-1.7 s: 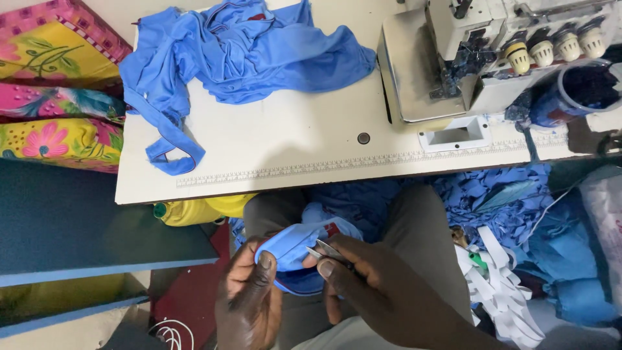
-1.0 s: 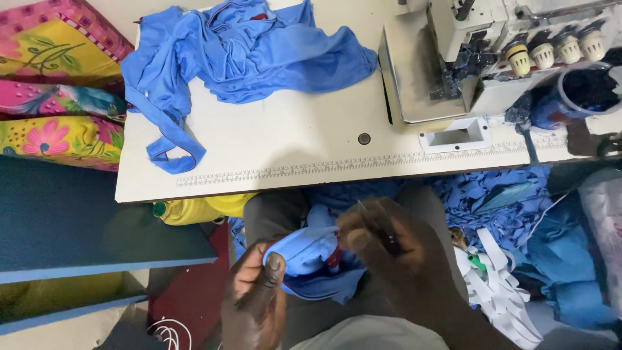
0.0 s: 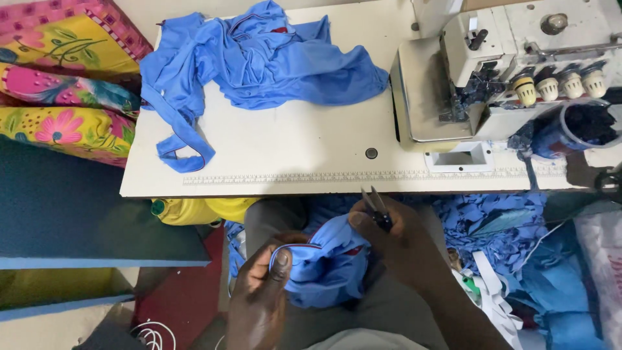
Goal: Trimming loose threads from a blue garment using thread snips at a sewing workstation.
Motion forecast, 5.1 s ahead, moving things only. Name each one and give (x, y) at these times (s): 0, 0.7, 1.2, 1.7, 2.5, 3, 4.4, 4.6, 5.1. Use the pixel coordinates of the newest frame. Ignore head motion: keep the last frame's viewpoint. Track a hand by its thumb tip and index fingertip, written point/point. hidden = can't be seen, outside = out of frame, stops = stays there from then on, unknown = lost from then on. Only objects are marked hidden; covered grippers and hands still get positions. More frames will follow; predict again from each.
blue garment with red trim: (326, 261) (315, 253) (312, 250) (318, 237) (318, 249) (304, 246) (311, 265) (310, 264) (309, 255)
black-handled metal thread snips: (377, 210) (348, 249) (348, 254) (332, 259) (336, 256) (338, 255) hidden hidden (348, 248)
left hand: (284, 250)/(310, 242) (287, 242)/(298, 238) (292, 245)/(297, 232) (299, 251)/(294, 251) (300, 255)/(298, 257) (292, 254)/(292, 241) (292, 255)/(290, 245) (285, 256)/(289, 242) (300, 253)/(301, 236)
right hand: (354, 217)/(353, 218) (318, 259)/(333, 259) (341, 258)/(324, 260) (323, 269)/(308, 266) (371, 254)/(348, 246) (330, 263)/(313, 260) (351, 267)/(338, 272) (383, 224)/(367, 228) (324, 252)/(328, 242)

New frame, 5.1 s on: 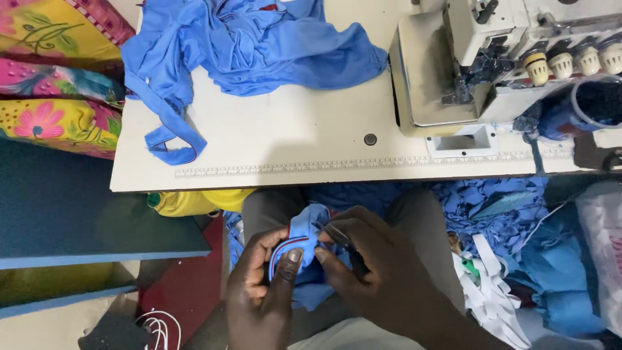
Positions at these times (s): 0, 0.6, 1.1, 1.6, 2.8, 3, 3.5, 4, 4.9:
blue garment with red trim: (305, 253) (311, 256) (316, 270) (321, 265) (302, 247) (303, 247) (303, 247) (302, 247) (304, 255)
black-handled metal thread snips: (346, 245) (341, 232) (338, 223) (352, 205) (324, 262) (325, 263) (325, 266) (323, 265) (327, 250)
left hand: (295, 251)/(296, 232) (279, 246)/(277, 227) (305, 255)/(309, 229) (282, 254)/(292, 249) (255, 245)/(273, 256) (257, 249)/(275, 261) (256, 252)/(275, 270) (254, 254)/(272, 277) (274, 253)/(285, 278)
right hand: (321, 251)/(324, 240) (392, 191)/(395, 203) (315, 232)/(323, 243) (331, 211)/(333, 226) (312, 272)/(287, 277) (315, 274)/(290, 279) (315, 278)/(287, 276) (312, 277)/(285, 278) (321, 266)/(320, 248)

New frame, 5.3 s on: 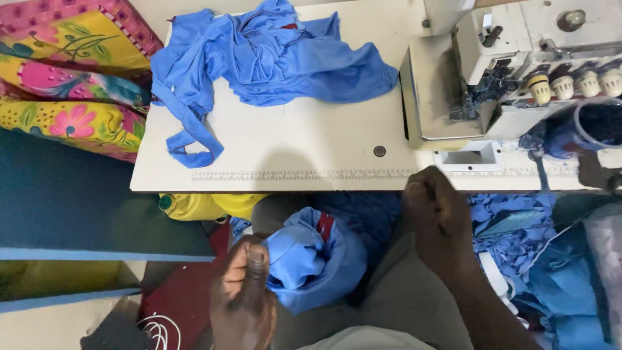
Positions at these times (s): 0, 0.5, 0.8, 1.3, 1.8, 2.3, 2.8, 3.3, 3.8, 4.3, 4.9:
blue garment with red trim: (313, 259) (320, 265) (334, 261) (335, 261) (328, 268) (316, 255) (317, 255) (316, 268) (314, 262) (315, 262) (313, 268)
black-handled metal thread snips: (339, 242) (344, 229) (363, 212) (374, 215) (368, 218) (338, 271) (340, 273) (352, 277) (341, 271) (343, 273) (362, 272)
left hand: (258, 246)/(272, 267) (301, 242)/(307, 260) (324, 279)/(324, 260) (321, 284)/(304, 278) (300, 251)/(307, 269) (294, 254)/(308, 261) (297, 262)/(310, 263) (299, 261)/(314, 272) (290, 259)/(308, 256) (292, 261)/(311, 262) (286, 253)/(299, 263)
right hand: (416, 186)/(411, 203) (325, 232)/(346, 251) (347, 214)/(352, 237) (356, 216)/(358, 239) (356, 221)/(348, 203) (334, 279)/(313, 281) (332, 282)/(309, 282) (346, 280)/(330, 290) (337, 281)/(312, 281) (333, 281)/(307, 283) (346, 274)/(327, 278)

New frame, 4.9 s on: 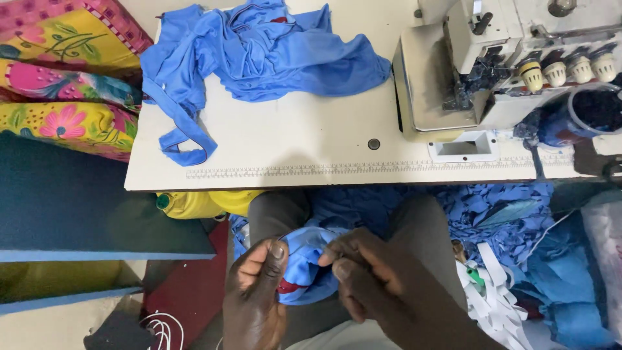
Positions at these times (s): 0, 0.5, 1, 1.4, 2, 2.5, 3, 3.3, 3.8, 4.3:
blue garment with red trim: (307, 259) (312, 249) (313, 248) (310, 256) (312, 249) (313, 247) (311, 251) (312, 241) (310, 244) (310, 249)
black-handled metal thread snips: (356, 261) (332, 266) (333, 266) (365, 251) (332, 265) (330, 264) (345, 265) (329, 263) (329, 262) (355, 271)
left hand: (280, 244)/(294, 254) (289, 247)/(300, 265) (288, 248)/(298, 265) (276, 246)/(286, 234) (293, 248)/(296, 261) (293, 249)/(300, 263) (284, 243)/(301, 247) (284, 245)/(297, 243) (288, 246)/(303, 248) (294, 249)/(308, 250)
right hand: (339, 262)/(320, 267) (322, 276)/(305, 283) (326, 277)/(300, 274) (352, 251)/(333, 261) (325, 276)/(316, 289) (324, 277)/(313, 287) (336, 273)/(315, 271) (322, 275)/(309, 285) (319, 272)/(329, 295) (333, 268)/(319, 276)

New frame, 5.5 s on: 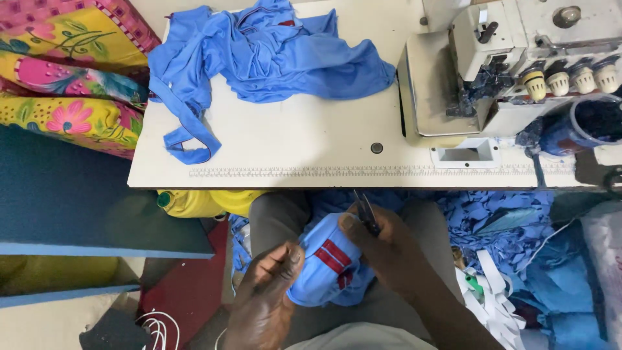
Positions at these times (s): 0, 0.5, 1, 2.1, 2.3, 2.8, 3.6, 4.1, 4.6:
blue garment with red trim: (328, 261) (319, 259) (309, 249) (334, 251) (337, 248) (329, 259) (314, 249) (314, 253) (309, 261)
black-handled metal thread snips: (365, 212) (372, 235) (330, 261) (372, 218) (384, 206) (379, 206) (339, 260) (340, 261) hidden
left hand: (296, 253)/(303, 257) (291, 245)/(298, 247) (294, 245)/(305, 257) (304, 257)/(308, 244) (316, 265)/(305, 261) (304, 250)/(312, 240) (302, 247)/(313, 253) (302, 250)/(313, 264) (274, 243)/(288, 231)
right hand: (343, 219)/(351, 234) (360, 238)/(345, 228) (325, 270)/(304, 273) (346, 222)/(353, 243) (362, 209)/(360, 220) (361, 210)/(352, 200) (331, 270)/(307, 267) (325, 272)/(311, 277) (371, 240)/(348, 243)

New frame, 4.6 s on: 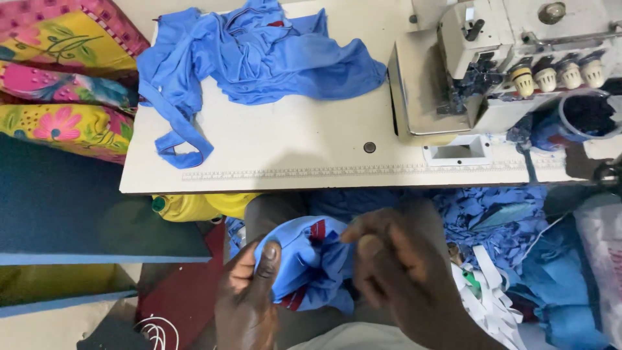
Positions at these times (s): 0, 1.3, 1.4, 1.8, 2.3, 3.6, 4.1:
blue garment with red trim: (307, 262) (318, 264) (312, 269) (332, 254) (328, 263) (315, 256) (316, 263)
black-handled metal thread snips: hidden (364, 242) (334, 240) (372, 212) (372, 211) (328, 269) (418, 216)
left hand: (271, 245)/(286, 233) (296, 247)/(309, 255) (300, 250)/(311, 249) (307, 261)/(303, 251) (305, 252)/(312, 261) (294, 243)/(296, 273) (283, 241)/(291, 264)
right hand: (367, 241)/(344, 244) (333, 256)/(320, 214) (313, 251)/(334, 261) (350, 217)/(355, 232) (352, 217)/(356, 232) (320, 280)/(302, 279) (415, 229)/(392, 236)

